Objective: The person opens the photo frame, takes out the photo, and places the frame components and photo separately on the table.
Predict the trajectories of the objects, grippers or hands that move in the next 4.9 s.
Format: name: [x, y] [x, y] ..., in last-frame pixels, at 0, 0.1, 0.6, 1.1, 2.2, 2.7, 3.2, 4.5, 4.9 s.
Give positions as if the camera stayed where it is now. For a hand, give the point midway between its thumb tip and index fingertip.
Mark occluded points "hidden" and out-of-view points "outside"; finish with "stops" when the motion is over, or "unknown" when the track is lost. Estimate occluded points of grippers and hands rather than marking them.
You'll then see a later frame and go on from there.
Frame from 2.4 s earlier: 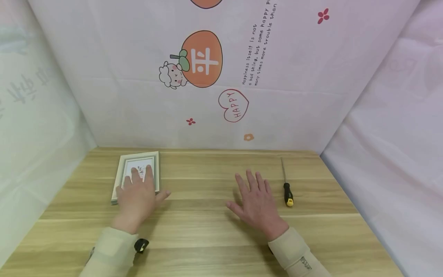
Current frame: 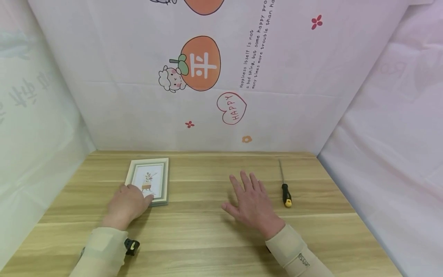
cream photo frame: [147, 182] [148, 182] [151, 182] [154, 184] [161, 186] [164, 187] [166, 187] [174, 189] [178, 189]
left hand: [144, 193] [145, 194] [148, 195] [151, 196] [157, 199] [160, 200] [163, 201] [170, 203] [174, 205]

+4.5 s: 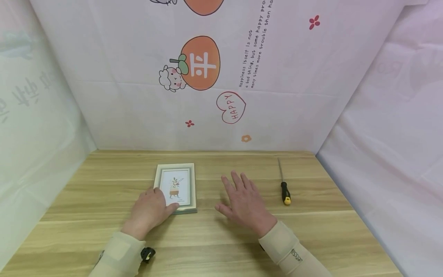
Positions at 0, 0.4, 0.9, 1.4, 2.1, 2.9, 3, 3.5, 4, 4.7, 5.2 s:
cream photo frame: [174, 187] [178, 188] [182, 188] [185, 188] [189, 189] [195, 191] [196, 191] [199, 191] [202, 192] stops
left hand: [171, 201] [174, 203] [177, 204] [180, 205] [185, 205] [190, 207] [190, 207] [194, 208] [197, 208] stops

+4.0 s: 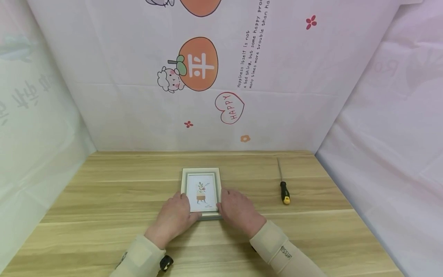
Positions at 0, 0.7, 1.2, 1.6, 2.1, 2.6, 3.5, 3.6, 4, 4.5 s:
left hand: [196, 208] [199, 209] [200, 209] [200, 209] [201, 210] [200, 210] [210, 205] [211, 206] [209, 204] [208, 204]
right hand: [226, 203] [230, 205] [231, 207] [231, 206] [230, 205] [227, 201] [223, 190] [223, 189] [220, 189] [217, 189]

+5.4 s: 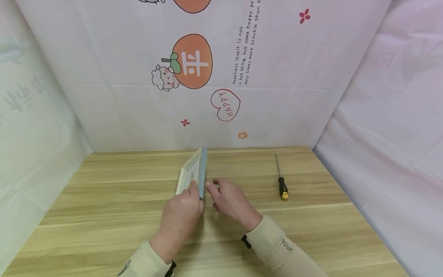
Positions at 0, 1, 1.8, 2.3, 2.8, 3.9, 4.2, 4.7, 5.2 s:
cream photo frame: [193, 178] [185, 174] [185, 180] [187, 181] [191, 182] [202, 185] [205, 187] [207, 189] [208, 191]
left hand: [199, 190] [186, 182] [178, 181] [177, 181] [179, 182] [191, 189] [193, 193] [196, 202] [199, 208]
right hand: [214, 182] [215, 192] [214, 195] [215, 201] [215, 202] [226, 199] [229, 199] [232, 199] [234, 199]

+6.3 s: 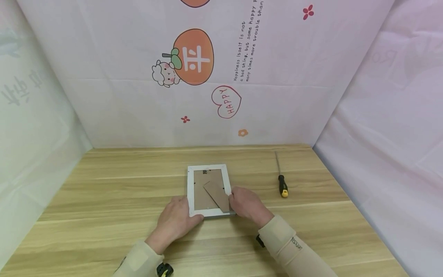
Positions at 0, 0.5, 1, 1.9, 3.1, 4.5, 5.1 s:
black and yellow screwdriver: [281, 175] [281, 175] [281, 175] [281, 175] [280, 176] [276, 176] [265, 170]
left hand: [201, 211] [203, 207] [202, 204] [203, 201] stops
right hand: [236, 199] [236, 198] [237, 198] [278, 182] [287, 184] [283, 182] [268, 175]

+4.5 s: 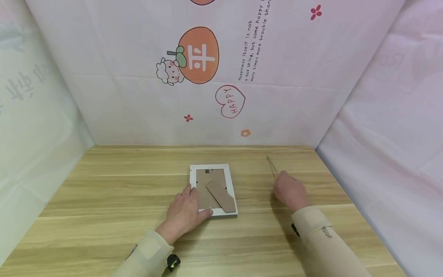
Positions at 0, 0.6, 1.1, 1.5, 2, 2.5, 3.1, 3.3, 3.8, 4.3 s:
black and yellow screwdriver: [279, 177] [268, 171] [258, 178] [253, 181] [251, 187] [246, 189] [245, 189] [244, 189] [243, 189] [246, 182]
right hand: [286, 183] [270, 176] [260, 179] [255, 185] [253, 191] [249, 193] [248, 193] [247, 194] [246, 193] [251, 187]

